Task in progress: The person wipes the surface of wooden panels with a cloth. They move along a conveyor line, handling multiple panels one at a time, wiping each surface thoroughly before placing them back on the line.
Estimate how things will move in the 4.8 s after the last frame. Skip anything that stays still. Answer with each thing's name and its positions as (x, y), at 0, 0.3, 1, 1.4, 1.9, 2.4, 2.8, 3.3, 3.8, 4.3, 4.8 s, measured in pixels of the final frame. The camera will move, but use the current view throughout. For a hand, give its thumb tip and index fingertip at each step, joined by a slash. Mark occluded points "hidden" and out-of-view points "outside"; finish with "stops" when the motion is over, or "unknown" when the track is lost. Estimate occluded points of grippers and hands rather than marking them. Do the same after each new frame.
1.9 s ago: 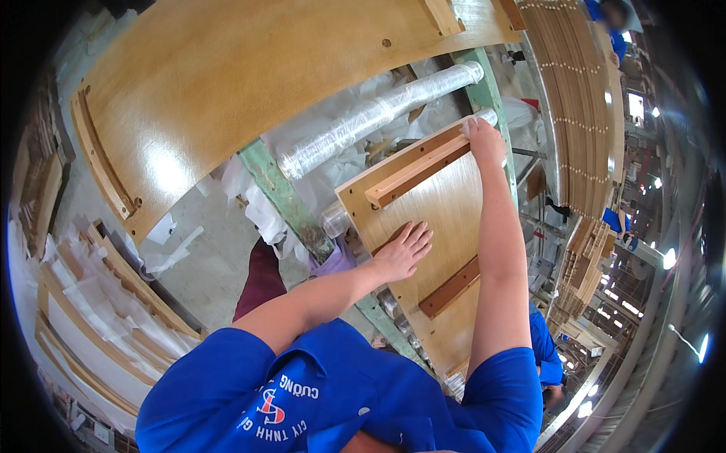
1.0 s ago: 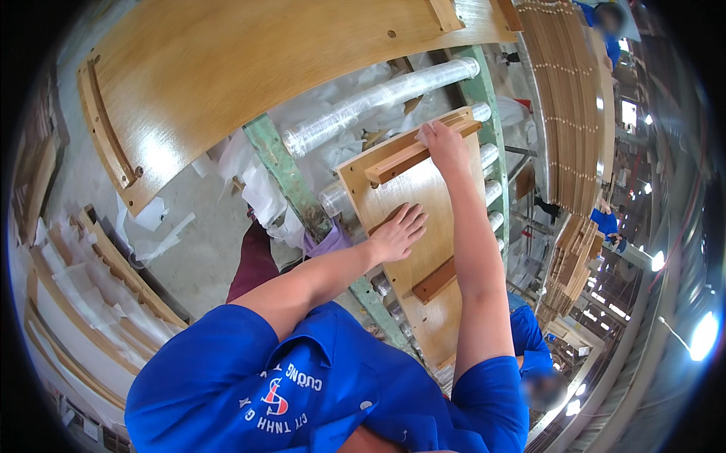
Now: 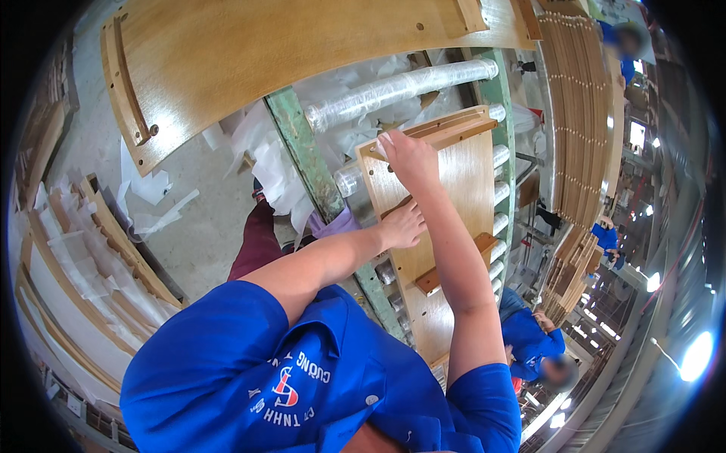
small white wiping cloth: (383, 144) (384, 156) (389, 177) (383, 172) (394, 223) (407, 271) (405, 271) (413, 304) (415, 320) (418, 331) (421, 348)
left hand: (421, 236)/(430, 216) (390, 254)/(397, 247) (225, 229)/(225, 224) (215, 220)/(213, 217) (234, 207)/(232, 205) (243, 197)/(242, 194) (254, 201)/(250, 198) (270, 217)/(265, 211) (290, 235)/(285, 228) (303, 247)/(295, 240) (313, 268)/(307, 261)
right hand: (384, 140)/(393, 145) (385, 156)/(389, 152) (390, 177)/(394, 175) (386, 173)/(389, 174) (397, 224)/(396, 224) (407, 270)/(405, 272) (406, 271)/(404, 271) (415, 305)/(412, 304) (419, 321)/(414, 320) (423, 333)/(418, 331) (425, 350)/(421, 348)

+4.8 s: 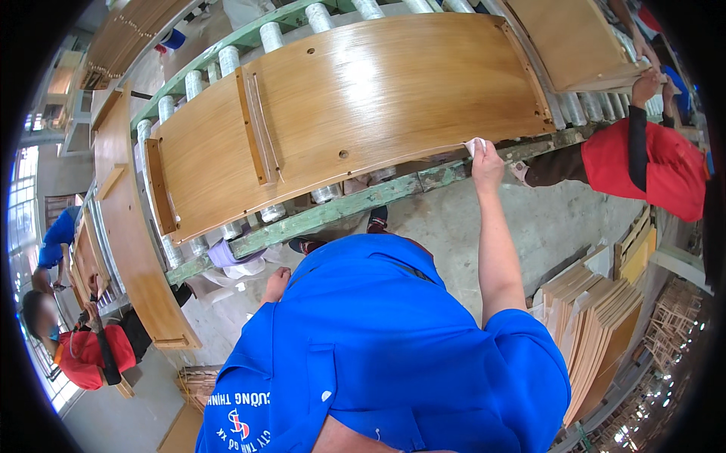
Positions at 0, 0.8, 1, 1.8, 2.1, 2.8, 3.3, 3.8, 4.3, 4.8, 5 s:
small white wiping cloth: (475, 146) (513, 139) (533, 138) (551, 131) (558, 136) (502, 144) (222, 231) (214, 298) (221, 318) (206, 322) (204, 332)
left hand: (289, 268)/(290, 268) (294, 264)/(294, 264) (292, 261)/(291, 261) (292, 261)/(290, 262) (287, 267)/(287, 267) (289, 261)/(288, 260) (234, 254)/(206, 222) (215, 303)/(212, 290) (223, 321)/(218, 312) (208, 325)/(203, 315) (205, 334)/(201, 325)
right hand: (477, 140)/(480, 143) (518, 133)/(518, 135) (539, 132)/(539, 135) (558, 128)/(557, 130) (564, 132)/(562, 132) (505, 132)/(494, 114) (223, 216)/(215, 211) (192, 198)/(177, 195) (192, 187)/(175, 184) (196, 203)/(182, 202) (199, 203)/(183, 206)

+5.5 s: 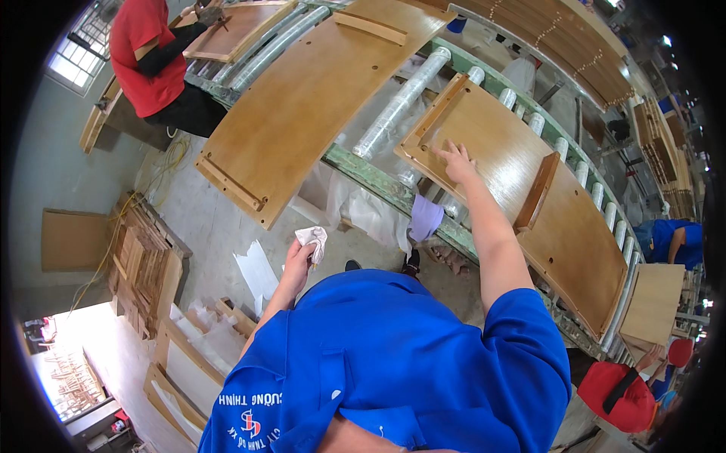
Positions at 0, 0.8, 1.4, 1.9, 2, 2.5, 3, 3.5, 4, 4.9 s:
small white wiping cloth: (312, 241) (305, 255) (315, 241) (316, 238) (320, 233) (344, 246) (358, 267) (469, 349) (475, 374) (297, 255)
purple cloth: (425, 217) (425, 217) (425, 217) (426, 218) (428, 220) (422, 238) (424, 235) (467, 299) (467, 299) (427, 217)
left hand: (313, 244)/(316, 232) (306, 258)/(309, 245) (315, 244)/(319, 233) (317, 242)/(322, 233) (317, 238)/(323, 229) (341, 246)/(347, 238) (363, 268)/(370, 259) (465, 353)/(473, 349) (470, 377)/(476, 373) (302, 254)/(304, 243)
right hand: (456, 166)/(437, 147) (401, 191)/(394, 181) (407, 201)/(400, 187) (417, 240)/(424, 236) (414, 238)/(418, 236) (419, 254)/(416, 258) (412, 265)/(415, 267) (481, 400)/(494, 386) (473, 388)/(476, 382) (416, 231)/(421, 231)

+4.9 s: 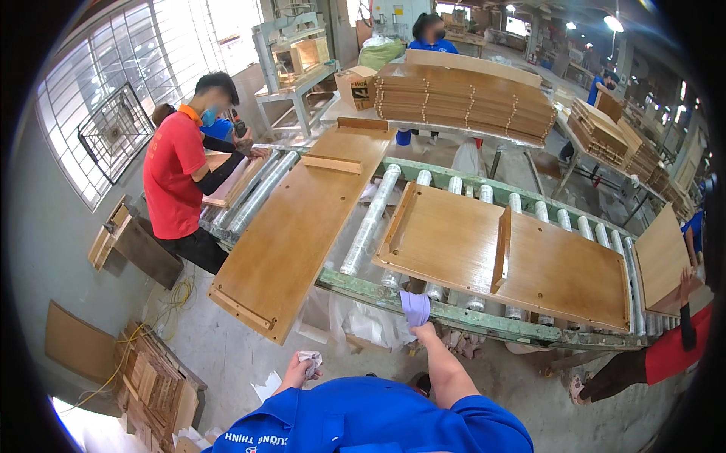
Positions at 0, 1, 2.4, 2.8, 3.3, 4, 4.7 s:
small white wiping cloth: (310, 362) (337, 348) (458, 409) outside outside hidden hidden
purple cloth: (415, 308) (421, 322) stops
left hand: (313, 360)/(314, 352) (338, 347)/(341, 339) (453, 421)/(469, 401) outside outside unknown
right hand: (413, 327)/(418, 326) (417, 362)/(425, 371) (457, 422)/(454, 415) outside outside unknown

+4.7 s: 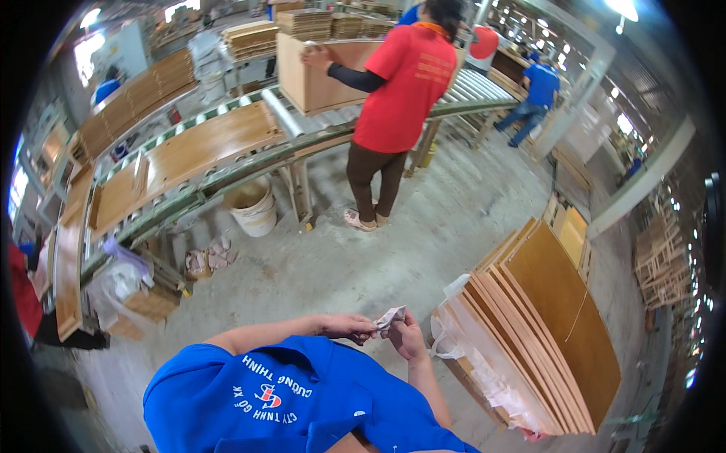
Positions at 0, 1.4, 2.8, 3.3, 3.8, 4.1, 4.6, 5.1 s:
small white wiping cloth: (390, 318) (168, 294) (171, 286) (154, 314) (153, 396) (181, 408) (198, 387) (200, 400)
white foam wrapping scraps: (173, 404) (173, 404) (173, 404) (173, 404) (173, 404) (173, 404) (188, 412) (196, 415)
left hand: (375, 325)/(373, 339) (170, 308)/(182, 312) (180, 296)/(182, 300) (158, 310)/(155, 304) (151, 390)/(151, 392) (177, 403)/(179, 406) (196, 385)/(197, 389) (197, 397)/(199, 400)
right hand: (394, 322)/(391, 311) (172, 299)/(167, 293) (174, 288)/(167, 288) (155, 305)/(144, 303) (156, 358)/(156, 360) (161, 385)/(162, 382) (202, 417)/(199, 413) (199, 417)/(197, 417)

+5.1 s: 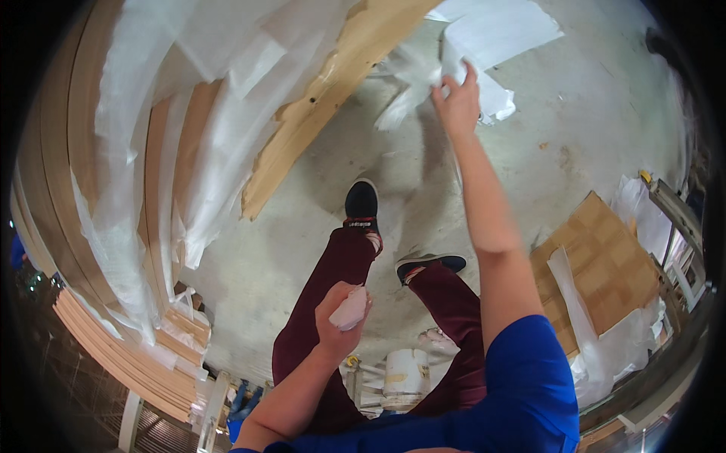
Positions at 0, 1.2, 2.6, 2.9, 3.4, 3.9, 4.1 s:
small white wiping cloth: (349, 309) (399, 307) (461, 378) (496, 352) (485, 404) outside outside
white foam wrapping scraps: (471, 51) (530, 351) (547, 337) (564, 340) (588, 344) stops
left hand: (370, 299)/(363, 292) (407, 314)/(399, 310) (462, 381)/(455, 379) (491, 357)/(491, 350) (488, 400)/(484, 395) outside/(519, 450) outside
right hand: (436, 88)/(444, 83) (567, 313)/(568, 309) (570, 308)/(577, 302) (553, 288)/(557, 283) (561, 335)/(560, 326) (487, 443)/(505, 429) outside

